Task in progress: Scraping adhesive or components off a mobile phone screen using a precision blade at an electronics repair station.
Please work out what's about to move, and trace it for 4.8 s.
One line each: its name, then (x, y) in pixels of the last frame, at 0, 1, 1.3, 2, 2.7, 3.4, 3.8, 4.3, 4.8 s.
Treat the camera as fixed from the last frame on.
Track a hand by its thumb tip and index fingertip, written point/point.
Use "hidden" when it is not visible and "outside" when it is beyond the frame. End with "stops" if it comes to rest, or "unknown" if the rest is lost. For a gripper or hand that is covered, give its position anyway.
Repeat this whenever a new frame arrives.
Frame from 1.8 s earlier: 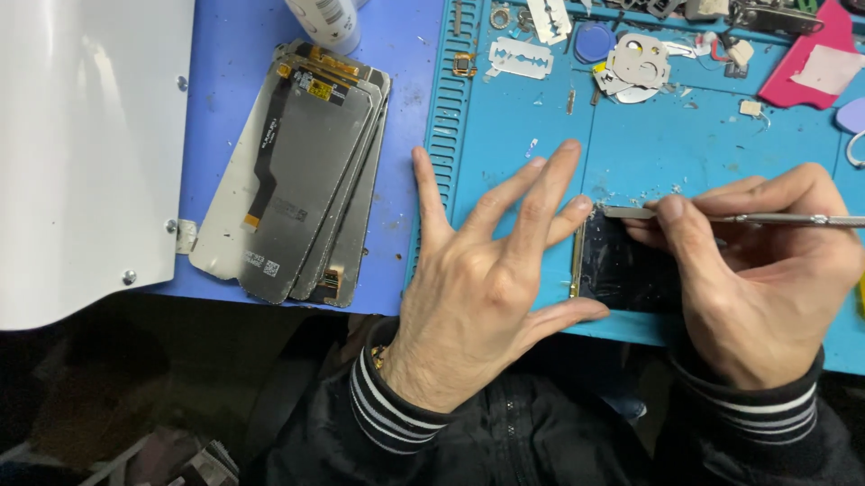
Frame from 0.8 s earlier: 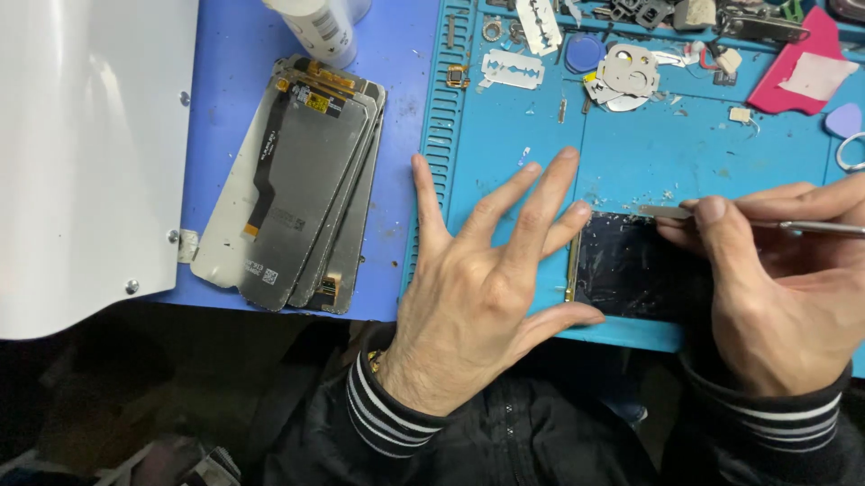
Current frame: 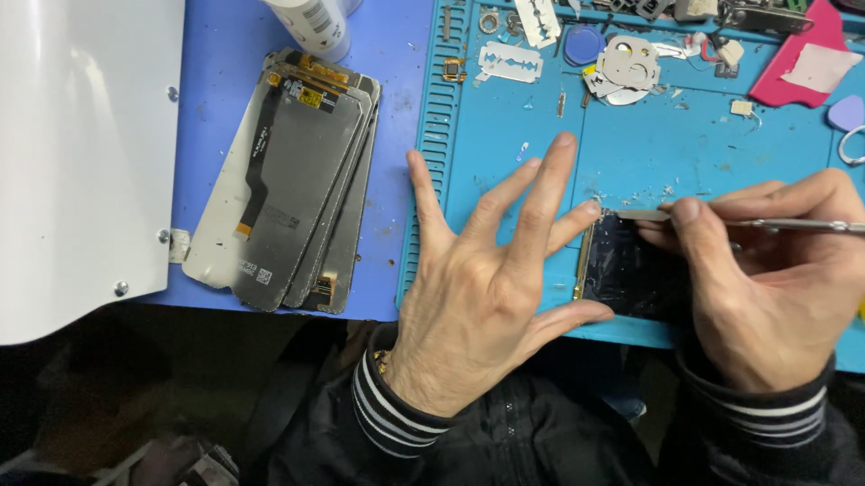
left hand: (612, 319)/(584, 182) (609, 311)/(589, 214) stops
right hand: (686, 190)/(739, 217) (670, 184)/(727, 212) (679, 187)/(731, 214) (686, 188)/(739, 215) (690, 184)/(745, 215) (678, 187)/(725, 215) (682, 189)/(729, 221) (670, 188)/(722, 215) (665, 185)/(722, 210)

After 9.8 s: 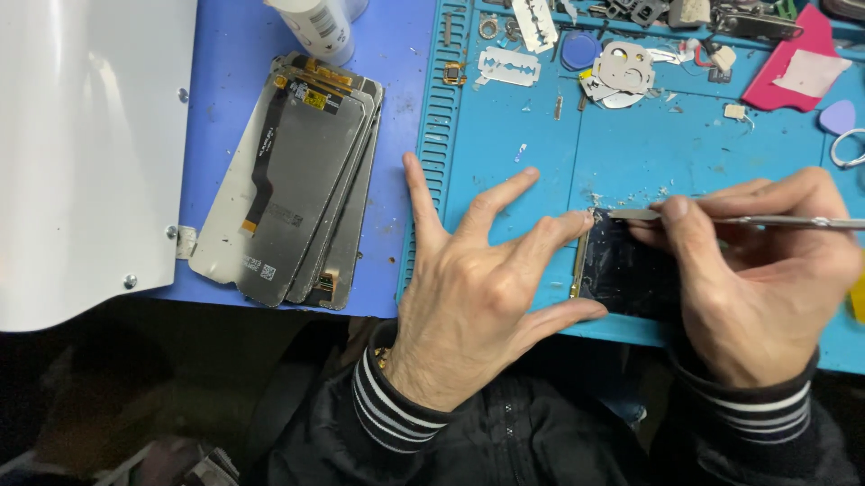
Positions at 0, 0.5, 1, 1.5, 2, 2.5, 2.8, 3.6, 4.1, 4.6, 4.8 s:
silver precision blade knife: (750, 220) (739, 219) (747, 221) (735, 216) (734, 217) (864, 244) (855, 249) (809, 347) outside outside outside
black phone screen panel: (651, 270) (649, 271) (652, 271) (647, 271) (646, 270) (662, 261) (629, 259) (623, 329) (651, 313) (669, 317) (664, 318)
left hand: (607, 312)/(584, 217) (602, 311)/(584, 222) (608, 312)/(583, 217) (605, 312)/(584, 219) (606, 311)/(584, 219) (643, 312)/(626, 241) (664, 335)/(684, 221) (654, 313)/(634, 331) (668, 346)/(656, 354) (657, 342)/(642, 350) (655, 330)/(656, 322)
right hand: (674, 188)/(719, 214) (657, 191)/(708, 213) (670, 190)/(721, 217) (653, 192)/(704, 211) (653, 194)/(701, 213) (862, 232)/(840, 235) (826, 214)/(859, 235) (752, 307)/(776, 326) (843, 227)/outside (836, 211)/outside (822, 213)/(825, 237)

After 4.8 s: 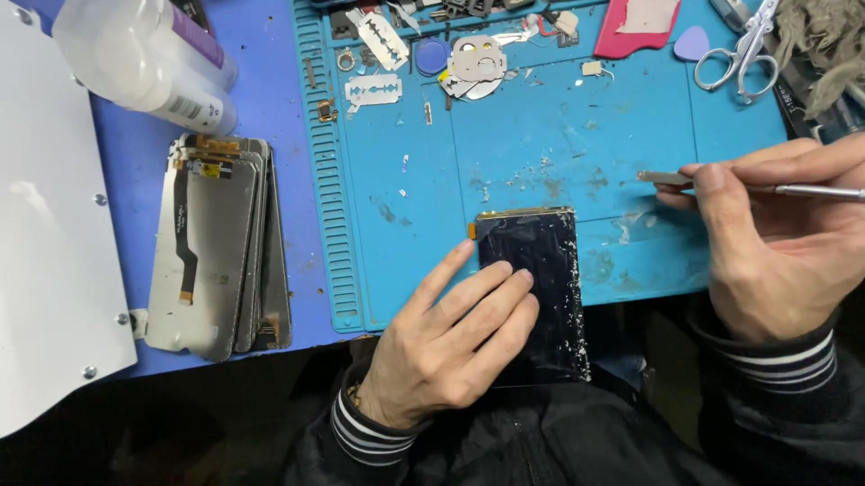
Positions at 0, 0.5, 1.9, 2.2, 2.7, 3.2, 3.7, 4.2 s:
silver precision blade knife: (773, 189) (739, 217) (733, 220) (730, 224) (727, 224) (734, 224) (731, 224) (727, 220)
black phone screen panel: (532, 297) (553, 297) stops
left hand: (528, 310)/(533, 301) (548, 289)/(562, 278) (556, 280)/(566, 277) stops
right hand: (708, 153)/(716, 178) (648, 189)/(697, 213) (659, 186)/(708, 211) (653, 192)/(703, 214) (651, 189)/(705, 217) (664, 189)/(705, 213) (660, 192)/(712, 210) (654, 185)/(701, 210)

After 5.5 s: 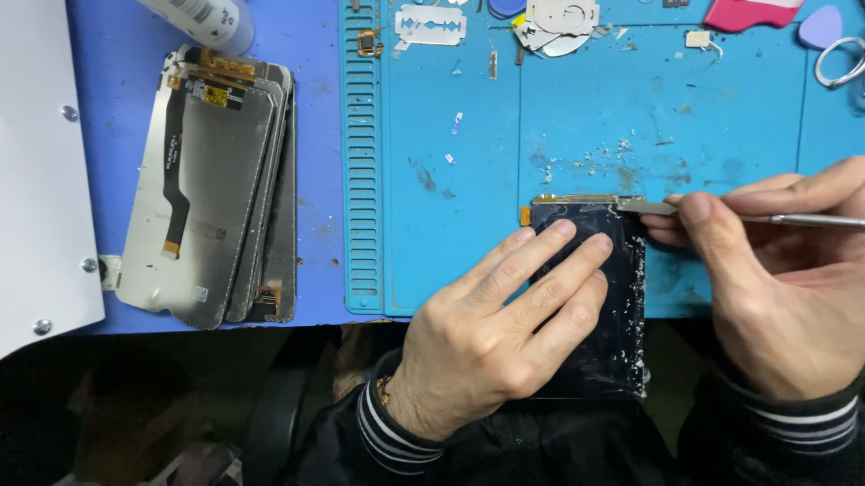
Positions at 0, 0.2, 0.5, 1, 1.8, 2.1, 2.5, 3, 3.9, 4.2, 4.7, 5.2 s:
silver precision blade knife: (770, 217) (771, 218) (796, 214) (761, 220) (758, 219) (751, 217) (764, 218) (747, 218) (748, 214) (741, 212) (749, 214) (756, 212)
right hand: (689, 182)/(746, 206) (691, 177)/(734, 207) (750, 174)/(763, 198) (691, 177)/(703, 224) (677, 177)/(697, 216) (677, 179)/(732, 205) (688, 179)/(702, 218) (664, 184)/(719, 212) (668, 174)/(688, 212) (662, 180)/(722, 200) (669, 175)/(690, 212) (680, 173)/(723, 203)

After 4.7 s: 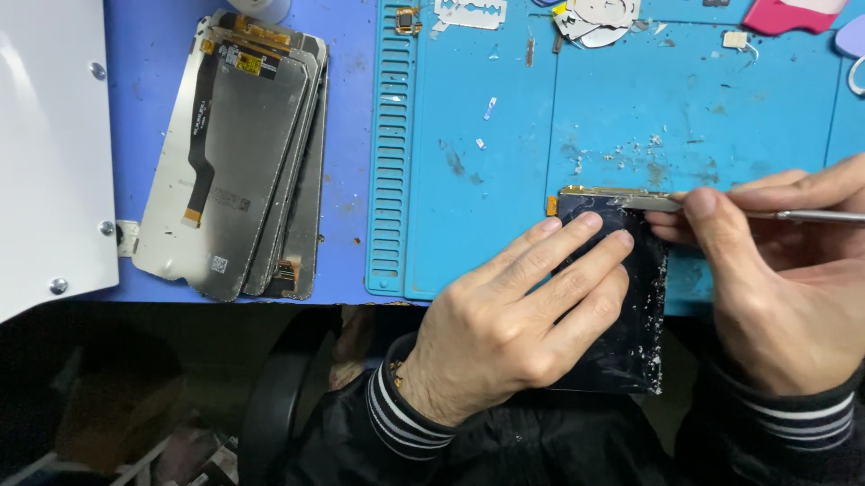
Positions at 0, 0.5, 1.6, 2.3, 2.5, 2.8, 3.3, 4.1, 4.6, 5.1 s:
right hand: (696, 173)/(714, 211) (706, 172)/(749, 203) (699, 176)/(750, 205) (704, 172)/(730, 215) (700, 171)/(719, 216) (680, 169)/(718, 206) (686, 171)/(716, 212) (680, 183)/(748, 204) (677, 183)/(748, 200) (680, 185)/(756, 201)

